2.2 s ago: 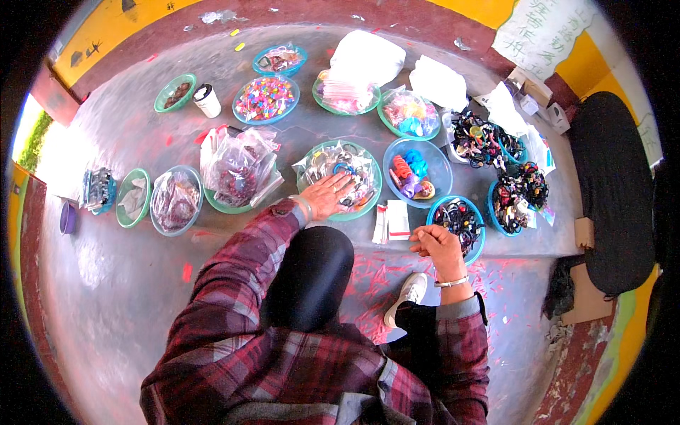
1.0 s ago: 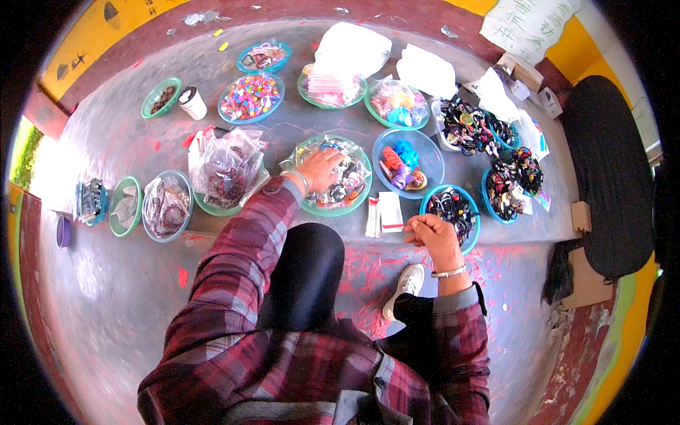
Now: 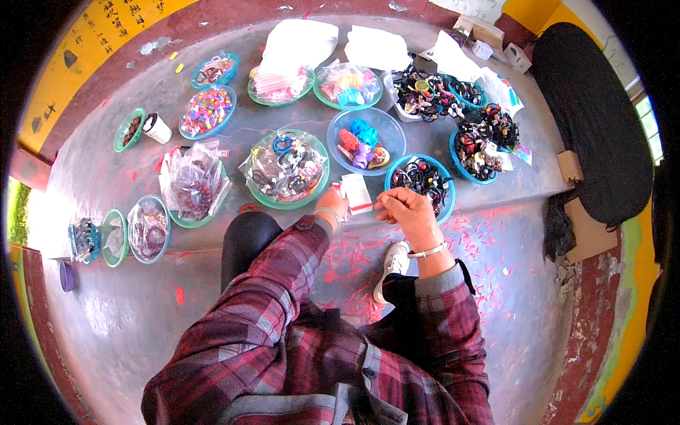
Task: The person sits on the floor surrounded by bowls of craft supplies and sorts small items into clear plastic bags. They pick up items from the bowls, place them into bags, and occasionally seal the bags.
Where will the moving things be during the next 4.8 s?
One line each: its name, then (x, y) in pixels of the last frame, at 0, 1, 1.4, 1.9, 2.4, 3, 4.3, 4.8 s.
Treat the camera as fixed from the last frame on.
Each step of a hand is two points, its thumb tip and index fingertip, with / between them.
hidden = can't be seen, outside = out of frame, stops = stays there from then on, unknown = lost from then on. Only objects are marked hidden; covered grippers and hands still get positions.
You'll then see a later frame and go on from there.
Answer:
stack of clear plastic bags with red strips: (339, 194) (375, 204) (374, 190) (369, 186) (368, 188) (368, 199) (365, 185) (365, 184)
left hand: (344, 197)/(335, 193) (367, 211)/(380, 202) (371, 197)/(374, 194) (365, 188)/(363, 189) (366, 185)/(372, 183) (370, 193)/(373, 192) (361, 180)/(367, 183) (359, 182)/(367, 186)
right hand: (386, 197)/(380, 200) (384, 204)/(379, 193) (380, 193)/(387, 194) (379, 194)/(383, 189) (377, 196)/(380, 192) (388, 187)/(387, 190) (405, 176)/(399, 174) (412, 175)/(407, 173)

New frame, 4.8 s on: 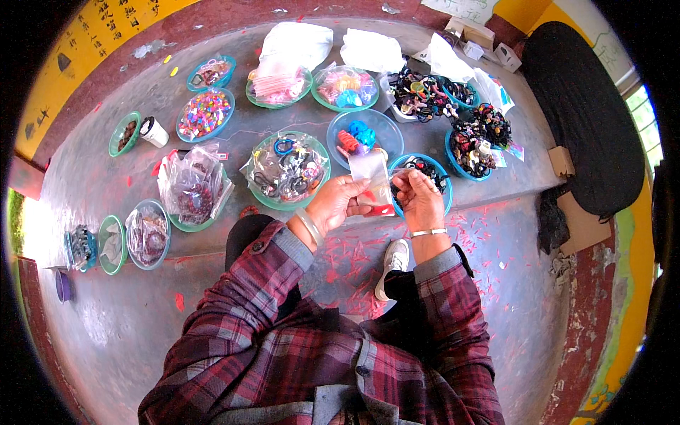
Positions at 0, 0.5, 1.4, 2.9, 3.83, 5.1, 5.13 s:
stack of clear plastic bags with red strips: (372, 183) (357, 195) (349, 201) (345, 214) stops
single clear plastic bag with red strip: (395, 181) (413, 170) (408, 173) (401, 178) (388, 180) (381, 176) (382, 176)
left hand: (365, 181)/(372, 185) (354, 192)/(356, 191) (337, 211)/(336, 205) (354, 177)/(357, 172) (359, 168)/(362, 169) (370, 179)/(373, 183) (370, 179)/(373, 183)
right hand: (415, 173)/(410, 171) (447, 170)/(439, 165) (441, 172)/(432, 169) (430, 171)/(422, 172) (399, 185)/(394, 184) (391, 183)/(389, 185) (391, 184)/(389, 185)

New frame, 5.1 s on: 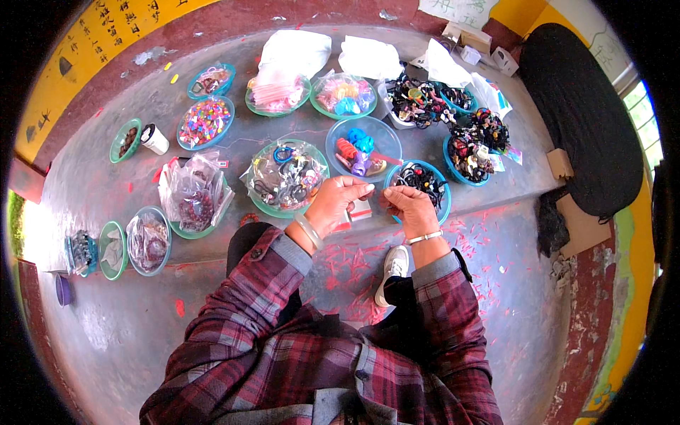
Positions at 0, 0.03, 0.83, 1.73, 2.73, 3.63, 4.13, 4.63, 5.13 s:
single clear plastic bag with red strip: (379, 183) (380, 183) (379, 189) (377, 184) (375, 184) (379, 188) (380, 187) (370, 181) (380, 197)
left hand: (368, 186)/(371, 190) (368, 186)/(371, 190) (369, 186)/(374, 189) (372, 189)/(366, 190) (378, 204)/(378, 181) (369, 190)/(373, 191) (371, 190)/(378, 192) (366, 188)/(370, 188) (370, 198)/(375, 193)
right hand: (389, 190)/(387, 192) (389, 191)/(387, 192) (384, 193)/(390, 196) (382, 194)/(380, 194) (381, 187)/(373, 185) (392, 196)/(384, 200) (382, 200)/(379, 200) (400, 195)/(400, 190) (386, 202)/(385, 189)

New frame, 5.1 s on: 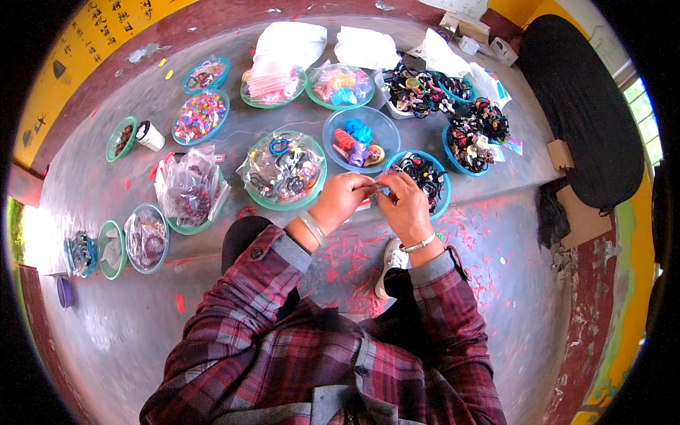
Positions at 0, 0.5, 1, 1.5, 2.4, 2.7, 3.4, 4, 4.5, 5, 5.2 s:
single clear plastic bag with red strip: (378, 188) (372, 196) (370, 194) (361, 189) (357, 184) (362, 185) stops
black hair tie with red ornament: hidden hidden hidden hidden hidden hidden (423, 161) (429, 176) (386, 193) (391, 192) (393, 191)
left hand: (368, 189)/(374, 184) (374, 199)/(381, 193) (365, 191)/(371, 192) (364, 185)/(372, 180) (354, 181)/(360, 180) (359, 185)/(364, 182) (360, 192)/(366, 192) (365, 188)/(369, 186) stops
right hand: (384, 193)/(384, 180) (381, 196)/(378, 189) (384, 191)/(383, 189) (371, 198)/(369, 180) (437, 164)/(436, 159) (431, 173)/(430, 172) (426, 160)/(428, 159) (441, 164)/(435, 156) (400, 174)/(386, 168) (397, 186)/(391, 169) (397, 186)/(395, 173)

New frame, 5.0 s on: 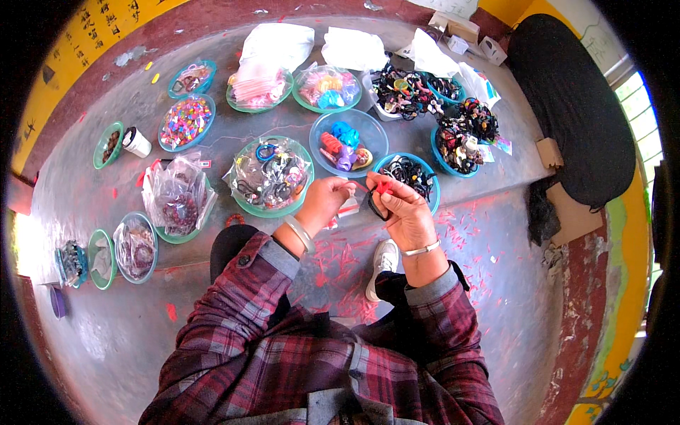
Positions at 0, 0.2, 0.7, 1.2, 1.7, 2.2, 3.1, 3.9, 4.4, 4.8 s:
single clear plastic bag with red strip: (352, 193) (353, 194) (361, 204) (363, 212) (363, 217) (362, 217) (362, 215) (360, 216) (361, 213) (358, 197)
black hair tie with red ornament: (379, 200) (382, 199) (376, 200) (371, 207) (374, 207) (373, 207) (373, 207) (366, 210) (363, 214) (359, 198)
left hand: (351, 190)/(353, 187) (350, 191)/(353, 190) (359, 203)/(363, 200) (362, 209)/(369, 206) (364, 207)/(374, 212) (363, 202)/(374, 207) (363, 201)/(374, 207) (362, 198)/(374, 208) (361, 194)/(375, 197) (346, 179)/(364, 177)
right hand: (386, 193)/(380, 176) (386, 194)/(384, 180) (375, 203)/(373, 196) (380, 206)/(373, 203) (378, 208)/(380, 198) (386, 203)/(381, 197) (386, 206)/(385, 191) (381, 206)/(378, 193) (383, 196)/(383, 183) (372, 203)/(374, 192)

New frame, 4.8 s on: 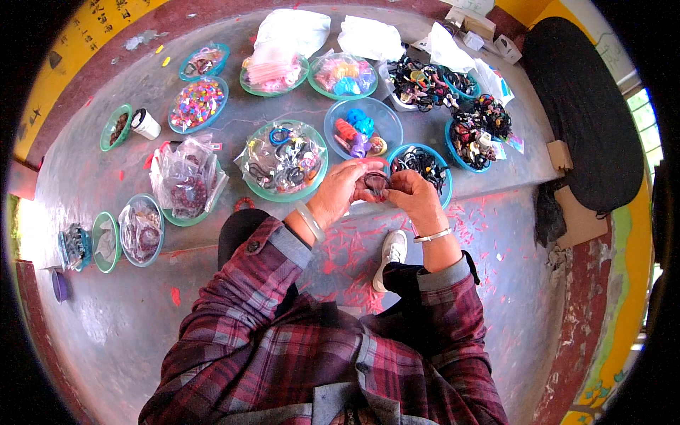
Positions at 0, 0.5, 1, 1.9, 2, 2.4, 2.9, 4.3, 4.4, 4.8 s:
black hair tie with red ornament: (374, 185) (379, 188) (381, 188) (368, 186) (369, 187) (378, 201) (375, 195) hidden hidden hidden
left hand: (363, 165)/(380, 164) (364, 163)/(380, 164) (371, 169)/(381, 172) (360, 161)/(374, 165) (363, 164)/(376, 166) (376, 177)/(388, 178) (371, 172)/(383, 174) (377, 192)/(383, 187) stops
right hand: (387, 191)/(389, 180) (395, 180)/(393, 180) (397, 178)/(393, 179) (383, 199)/(379, 193) (386, 197)/(383, 185) (401, 177)/(397, 177) (404, 174)/(399, 177) (385, 189)/(387, 190) stops

